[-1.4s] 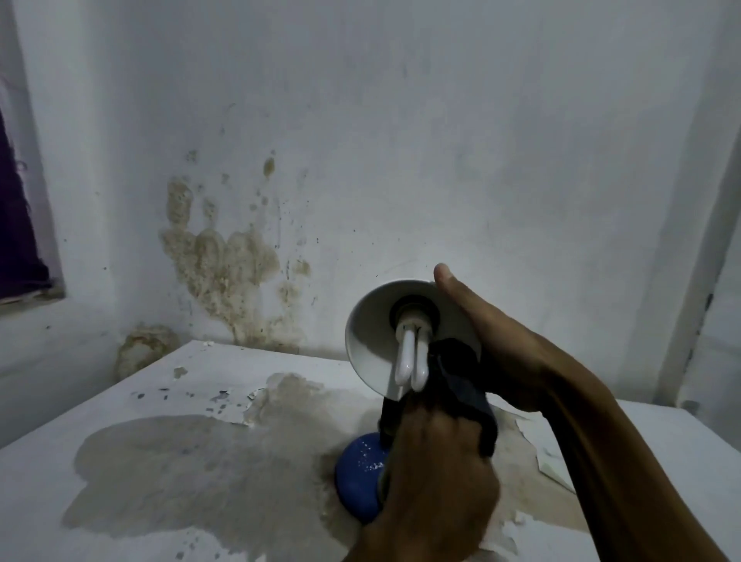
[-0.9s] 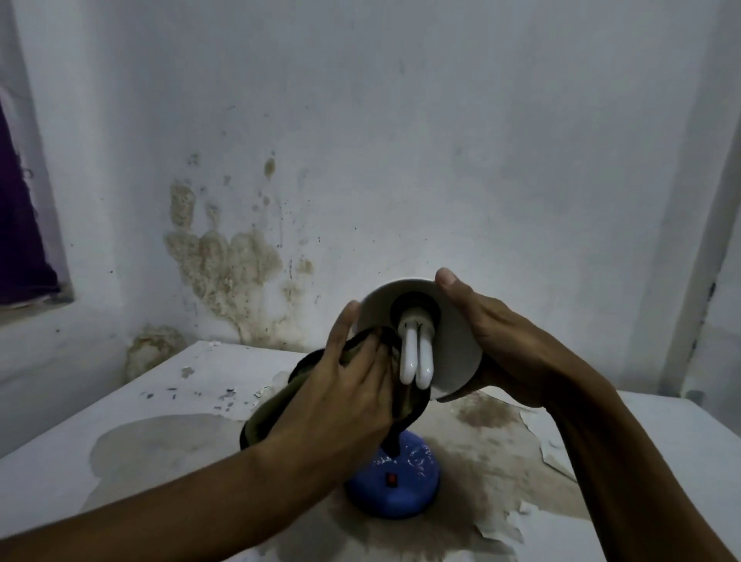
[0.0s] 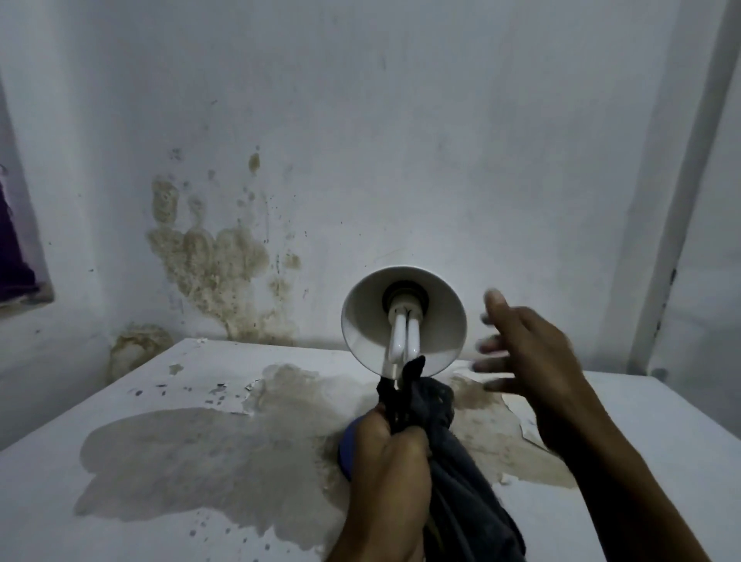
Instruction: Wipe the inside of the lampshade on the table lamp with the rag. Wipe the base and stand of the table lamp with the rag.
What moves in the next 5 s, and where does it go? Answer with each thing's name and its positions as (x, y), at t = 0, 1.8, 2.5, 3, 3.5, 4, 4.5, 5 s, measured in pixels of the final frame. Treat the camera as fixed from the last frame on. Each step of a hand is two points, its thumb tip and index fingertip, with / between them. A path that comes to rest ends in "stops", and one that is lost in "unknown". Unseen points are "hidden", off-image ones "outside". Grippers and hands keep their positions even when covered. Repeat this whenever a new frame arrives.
blue gooseneck table lamp: (396, 353) (424, 358) (420, 362) (417, 366) (407, 363) (402, 373) (409, 372) (396, 376)
dark gray and olive green rag: (449, 469) (403, 373) (398, 377) (395, 380) (451, 394) (415, 461) (501, 448) (495, 452)
left hand: (418, 445)/(442, 412) (416, 275)/(434, 297) unknown
right hand: (490, 288)/(473, 322) (352, 377)/(360, 377) unknown

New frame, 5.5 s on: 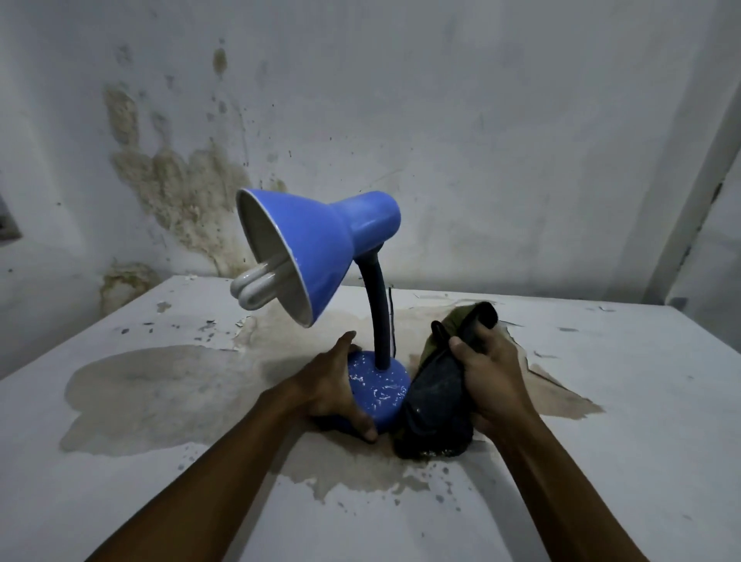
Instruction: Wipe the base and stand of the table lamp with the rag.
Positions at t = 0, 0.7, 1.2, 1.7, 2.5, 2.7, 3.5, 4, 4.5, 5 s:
blue gooseneck table lamp: (366, 267) (367, 262) (366, 257) (356, 277) (367, 292) (367, 295) (381, 296) stops
dark gray and olive green rag: (440, 388) (390, 403) (386, 413) (398, 405) (390, 420) (388, 420) (382, 444) (391, 429) (391, 426) (397, 426)
left hand: (379, 442)/(360, 332) (379, 438)/(351, 328) (378, 431)/(351, 330) (368, 447)/(347, 345) (371, 442)/(349, 364) (370, 441)/(357, 359) (372, 446)/(339, 356) (369, 438)/(340, 372) (367, 422)/(342, 371) (368, 432)/(339, 373)
right hand: (451, 338)/(443, 323) (407, 370)/(388, 361) (405, 420)/(377, 399) (394, 397)/(384, 364) (394, 398)/(388, 370) (388, 402)/(381, 371) (384, 431)/(387, 396) (396, 391)/(387, 373) (397, 377)/(387, 365) (394, 374)/(380, 366)

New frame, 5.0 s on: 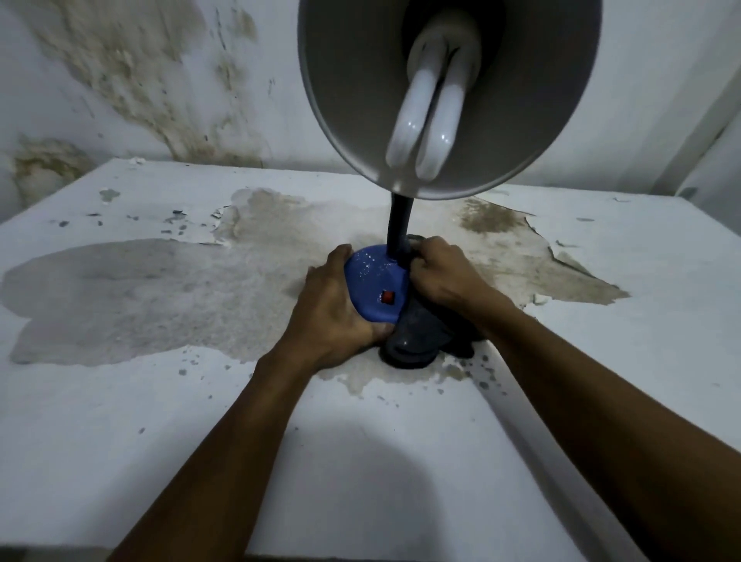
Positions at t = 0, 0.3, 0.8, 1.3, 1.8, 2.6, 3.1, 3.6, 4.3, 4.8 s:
blue gooseneck table lamp: (419, 162) (422, 161) (433, 157) (436, 157) (435, 158) (430, 156) (425, 158) (428, 160) (423, 156) (421, 152)
dark gray and olive green rag: (421, 319) (428, 328) (422, 344) (420, 353) (418, 344) (430, 331) (421, 328) (413, 317) (412, 311) (419, 322)
left hand: (400, 325)/(363, 262) (398, 329)/(362, 256) (396, 325)/(356, 249) (393, 323)/(355, 250) (389, 327)/(355, 251) (384, 318)/(358, 254) (399, 333)/(362, 265) (401, 331)/(357, 253) (380, 311)/(340, 240) (404, 326)/(351, 250)
right hand: (420, 265)/(400, 258) (399, 314)/(391, 280) (395, 330)/(390, 287) (389, 331)/(366, 299) (385, 331)/(372, 290) (386, 348)/(369, 307) (413, 277)/(412, 273) (403, 284)/(389, 263) (361, 293)/(346, 266) (418, 266)/(407, 249)

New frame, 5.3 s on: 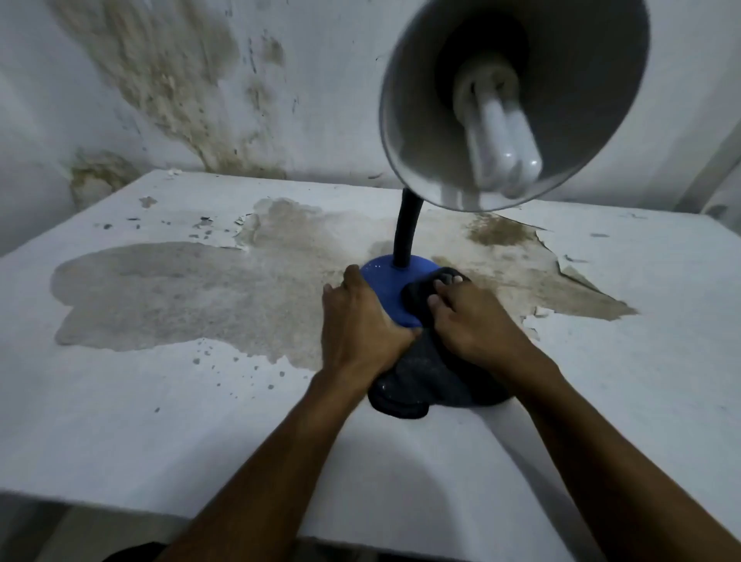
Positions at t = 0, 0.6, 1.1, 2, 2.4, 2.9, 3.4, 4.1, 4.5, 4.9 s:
blue gooseneck table lamp: (452, 168) (487, 121) (482, 121) (488, 118) (486, 117) (485, 118) (485, 120) (485, 123) stops
dark gray and olive green rag: (431, 357) (472, 337) (476, 312) (460, 307) (459, 329) (459, 336) (462, 327) (461, 318) (480, 332) (496, 352)
left hand: (426, 321)/(370, 278) (440, 330)/(383, 240) (422, 318)/(389, 230) (412, 287)/(386, 232) (427, 325)/(389, 230) stops
right hand: (433, 295)/(433, 309) (463, 274)/(452, 256) (408, 303)/(394, 298) (365, 272)/(365, 261) (434, 265)/(440, 252) (446, 287)/(441, 262) (437, 295)/(426, 264) (433, 316)/(418, 279) (458, 278)/(463, 254) (478, 324)/(485, 292)

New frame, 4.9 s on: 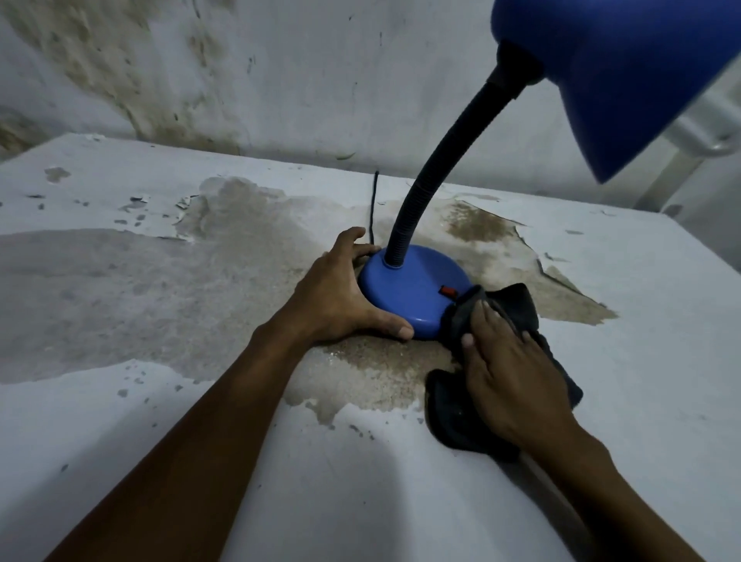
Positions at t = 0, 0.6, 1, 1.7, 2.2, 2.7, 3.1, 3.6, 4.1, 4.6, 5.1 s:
blue gooseneck table lamp: (489, 104) (489, 107) (484, 106) (484, 105) (483, 105) (488, 101) (489, 99) (498, 92) (498, 92) (498, 92) (484, 101)
dark gray and olive green rag: (486, 365) (480, 351) (482, 351) (490, 375) (440, 378) (441, 376) (435, 384) (385, 267) (297, 293) (303, 277) (346, 206)
left hand: (416, 339)/(368, 227) (414, 338)/(368, 226) (417, 337)/(370, 226) (416, 338)/(368, 228) (390, 315)/(368, 230) (388, 330)/(365, 231) (388, 339)/(368, 237) (420, 353)/(405, 298) (274, 269)/(292, 253) (310, 248)/(333, 242) (334, 223)/(327, 174)
right hand: (468, 335)/(473, 297) (453, 317)/(452, 276) (449, 329)/(457, 282) (475, 343)/(475, 292) (368, 290)/(365, 255) (368, 306)/(347, 277) (455, 360)/(402, 313) (413, 178)/(402, 135) (340, 355)/(332, 329) (328, 349)/(317, 312) (412, 332)/(446, 244)

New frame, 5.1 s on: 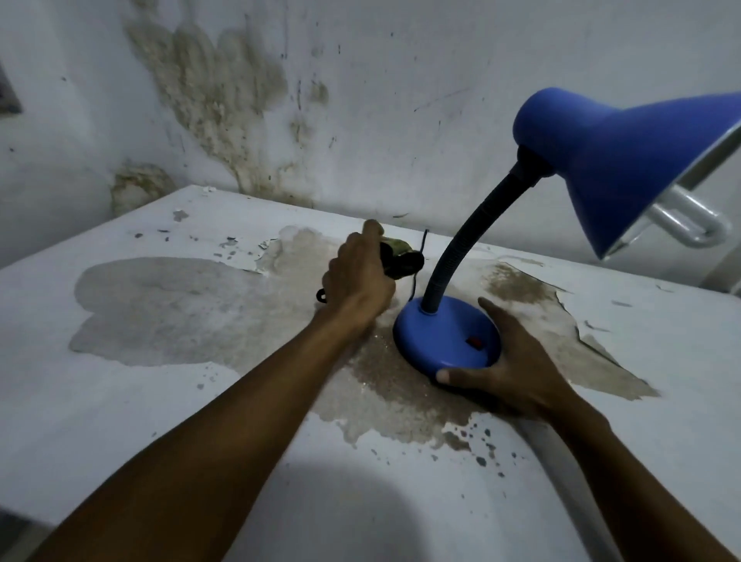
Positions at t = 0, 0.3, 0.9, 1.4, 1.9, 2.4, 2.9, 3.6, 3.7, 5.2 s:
blue gooseneck table lamp: (509, 189) (511, 189) (511, 188) (515, 188) (511, 188) (514, 190) (510, 226) (431, 221) (427, 220) (426, 218)
dark gray and olive green rag: (391, 260) (408, 295) (405, 308) (407, 310) (372, 329) (417, 416) (402, 316) (421, 336) (420, 337) (337, 339)
left hand: (380, 273)/(379, 233) (404, 303)/(405, 291) (388, 308)/(397, 283) (393, 320)/(389, 308) (376, 311)/(364, 277) (422, 382)/(435, 371) (400, 314)/(413, 304) (421, 343)/(434, 328) (413, 347)/(439, 328) (335, 318)/(339, 301)
right hand: (436, 375)/(479, 301) (436, 377)/(473, 308) (435, 378)/(473, 307) (434, 375)/(476, 309) (445, 380)/(474, 307) (444, 372)/(470, 315) (414, 375)/(460, 338) (408, 372)/(425, 348) (408, 372)/(421, 342) (422, 373)/(441, 330)

